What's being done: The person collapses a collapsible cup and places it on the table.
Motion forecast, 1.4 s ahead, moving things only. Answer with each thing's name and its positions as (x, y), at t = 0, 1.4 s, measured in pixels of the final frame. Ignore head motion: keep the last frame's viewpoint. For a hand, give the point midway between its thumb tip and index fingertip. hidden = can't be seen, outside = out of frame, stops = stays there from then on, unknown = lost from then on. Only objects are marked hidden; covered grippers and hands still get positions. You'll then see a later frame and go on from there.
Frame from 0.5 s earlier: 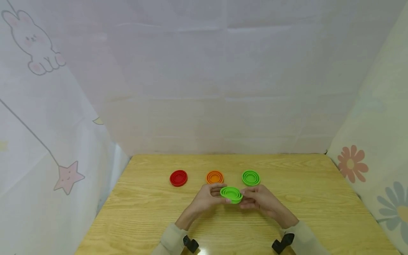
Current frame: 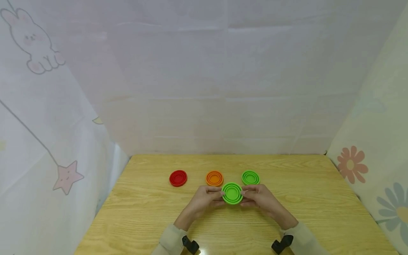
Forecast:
green collapsible cup: (232, 193) (277, 181)
left hand: (220, 192) (264, 178)
right hand: (236, 190) (278, 177)

